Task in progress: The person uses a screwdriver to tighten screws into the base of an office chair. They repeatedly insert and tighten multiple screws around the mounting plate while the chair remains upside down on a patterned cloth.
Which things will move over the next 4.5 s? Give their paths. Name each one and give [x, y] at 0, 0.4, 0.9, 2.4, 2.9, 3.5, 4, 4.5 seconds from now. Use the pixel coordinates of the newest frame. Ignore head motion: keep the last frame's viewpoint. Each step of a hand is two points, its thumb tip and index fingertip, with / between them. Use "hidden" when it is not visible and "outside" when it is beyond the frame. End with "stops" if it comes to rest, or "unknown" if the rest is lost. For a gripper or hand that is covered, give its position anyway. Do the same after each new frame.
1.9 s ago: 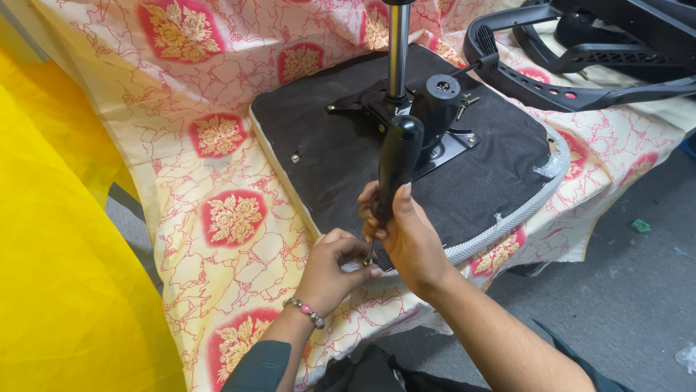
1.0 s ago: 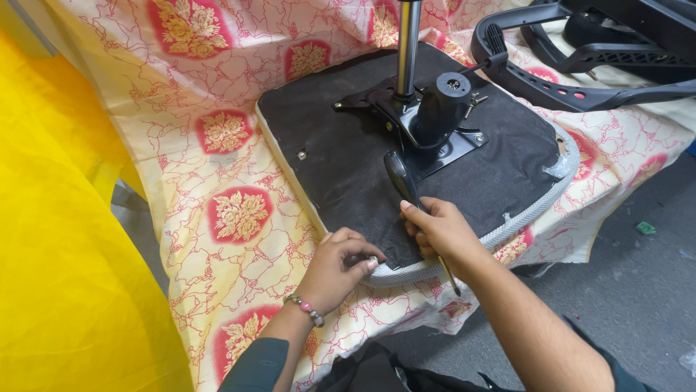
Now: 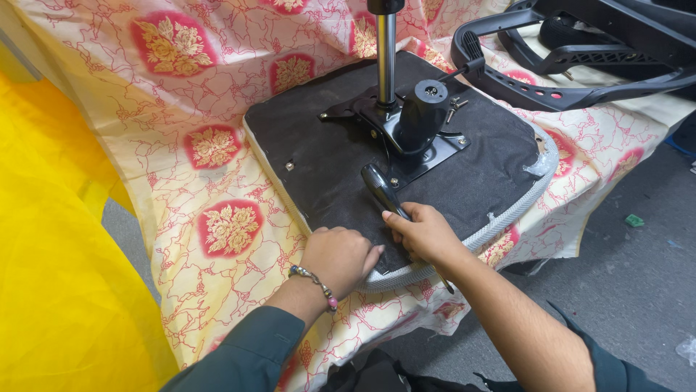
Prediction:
left hand: [380, 252]/[356, 262] [368, 268]/[369, 259] [381, 279]/[374, 261] [387, 265]/[369, 251] [376, 263]/[361, 264] [371, 273]/[371, 262] [372, 261]/[363, 258] [389, 261]/[362, 256]

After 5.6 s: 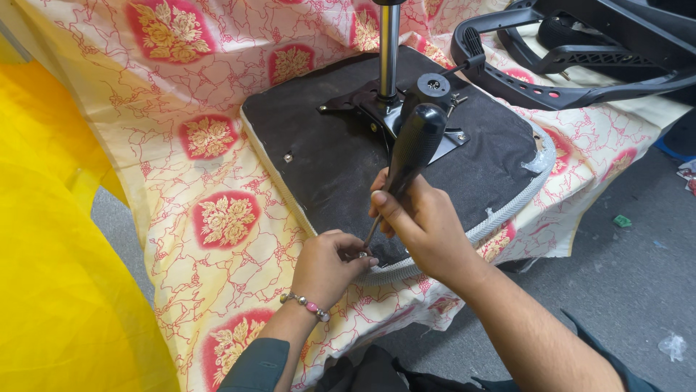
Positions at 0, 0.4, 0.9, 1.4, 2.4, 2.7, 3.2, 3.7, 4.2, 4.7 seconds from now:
black-handled screwdriver: [399, 176] [391, 187] [379, 194] [364, 192] [362, 192] [367, 196] [366, 196] [411, 195] [397, 224] [396, 222]
right hand: [374, 193]/[376, 192] [367, 205]/[371, 197] [356, 216]/[361, 207] [345, 218]/[352, 203] [353, 217]/[354, 185] [362, 221]/[357, 176] [359, 213]/[354, 172] [388, 198]/[398, 155] [380, 231]/[378, 200] [349, 254]/[376, 258]

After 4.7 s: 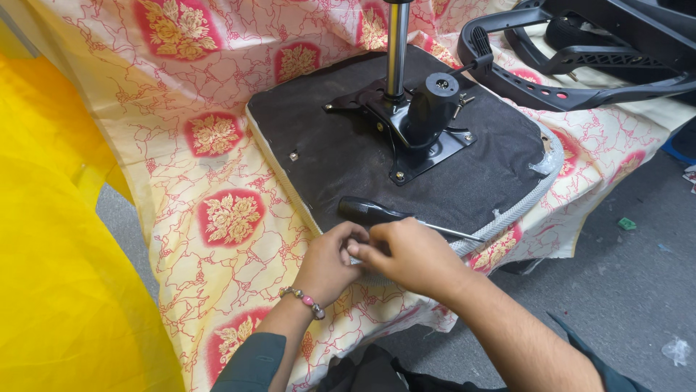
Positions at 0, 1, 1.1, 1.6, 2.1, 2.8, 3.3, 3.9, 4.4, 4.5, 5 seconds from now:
right hand: [354, 253]/[381, 257] [358, 260]/[374, 252] [363, 256]/[372, 251] [358, 259]/[370, 243] [372, 263]/[356, 250] [375, 263]/[361, 257] [365, 260]/[363, 253] [365, 256]/[375, 249] [367, 267]/[363, 256] [361, 257]/[369, 245] [374, 260]/[365, 254]

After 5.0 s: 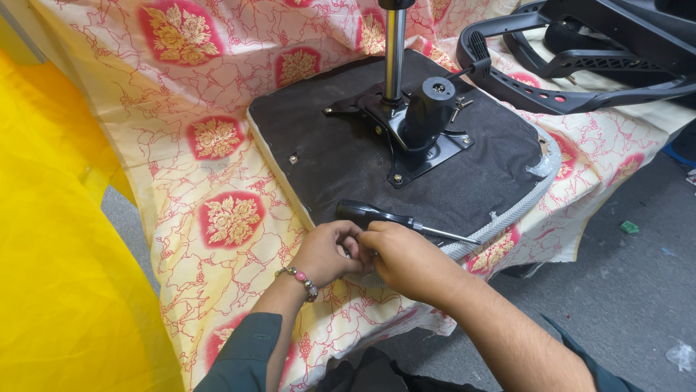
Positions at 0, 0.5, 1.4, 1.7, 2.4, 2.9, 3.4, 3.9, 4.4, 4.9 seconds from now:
black-handled screwdriver: [398, 221] [398, 221] [404, 196] [417, 190] [406, 159] [380, 133] [353, 102] [301, 104] [288, 106] [282, 105]
silver screw: [362, 255] [366, 244] [338, 189] [364, 180] [371, 188] [362, 193] stops
left hand: [368, 271]/[365, 247] [371, 250]/[367, 250] [339, 195]/[334, 199] [363, 188]/[361, 179] [371, 194]/[362, 174] [314, 175]/[309, 169] [297, 173]/[282, 154] [303, 171]/[294, 154] [303, 169]/[294, 153] [302, 153]/[299, 142]
right hand: [371, 258]/[363, 252] [368, 239]/[372, 230] [406, 199]/[411, 198] [424, 190]/[411, 199] [399, 178]/[393, 161] [360, 154]/[368, 144] [323, 131]/[335, 109] [289, 129]/[294, 109] [283, 135]/[281, 114] [275, 134]/[274, 116]

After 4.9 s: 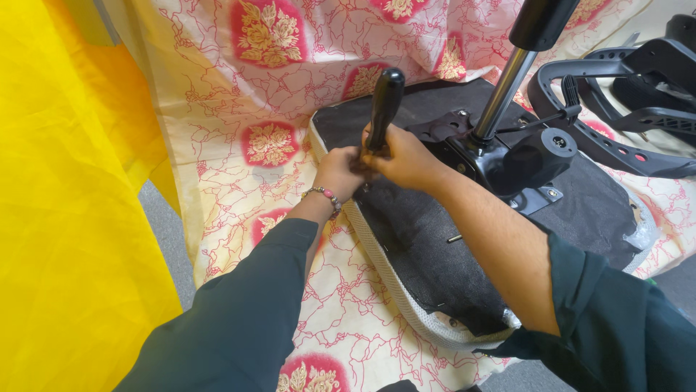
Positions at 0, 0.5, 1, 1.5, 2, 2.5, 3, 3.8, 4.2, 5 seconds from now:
black-handled screwdriver: [378, 131] [373, 121] [373, 126] [375, 123] [377, 124] [376, 124] [380, 124] [397, 119] [431, 133] [431, 144]
left hand: [372, 177]/[369, 164] [374, 178]/[360, 167] [373, 166]/[379, 156] [377, 168]/[369, 157] [378, 165]/[369, 156] [382, 170]/[363, 161] [379, 172]/[372, 165] [362, 190]/[360, 184] [364, 186]/[357, 178] [371, 186]/[356, 177]
right hand: [364, 159]/[365, 139] [373, 124]/[370, 104] [368, 132]/[370, 106] [370, 124]/[383, 94] [360, 125]/[375, 101] [364, 123]/[376, 93] [361, 123]/[374, 91] [388, 115]/[406, 93] [415, 124]/[439, 106] [413, 141]/[440, 129]

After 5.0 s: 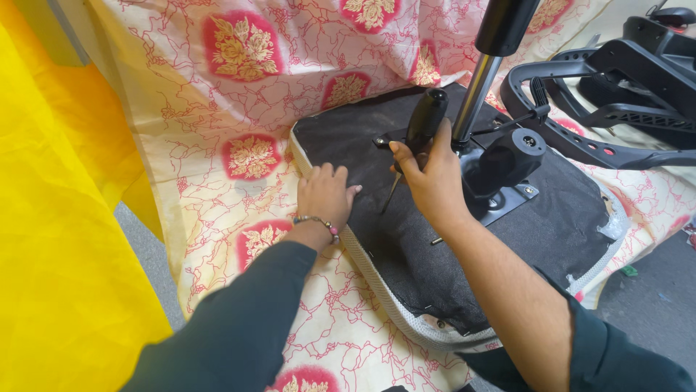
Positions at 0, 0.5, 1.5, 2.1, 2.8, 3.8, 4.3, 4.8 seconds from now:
black-handled screwdriver: [413, 146] [385, 140] [363, 142] [355, 137] [362, 134] [415, 154] [403, 245] [400, 244]
left hand: [358, 190]/[343, 182] [360, 196]/[350, 185] [361, 196]/[350, 185] [360, 196]/[350, 187] [361, 196]/[349, 187] [360, 191]/[351, 186] [358, 184]/[360, 182] [364, 184]/[348, 191]
right hand: [396, 144]/[422, 131] [373, 141]/[390, 121] [349, 149]/[359, 119] [357, 138]/[368, 101] [363, 124]/[361, 107] [441, 108]/[412, 111] [386, 187]/[379, 216] [385, 189]/[378, 221]

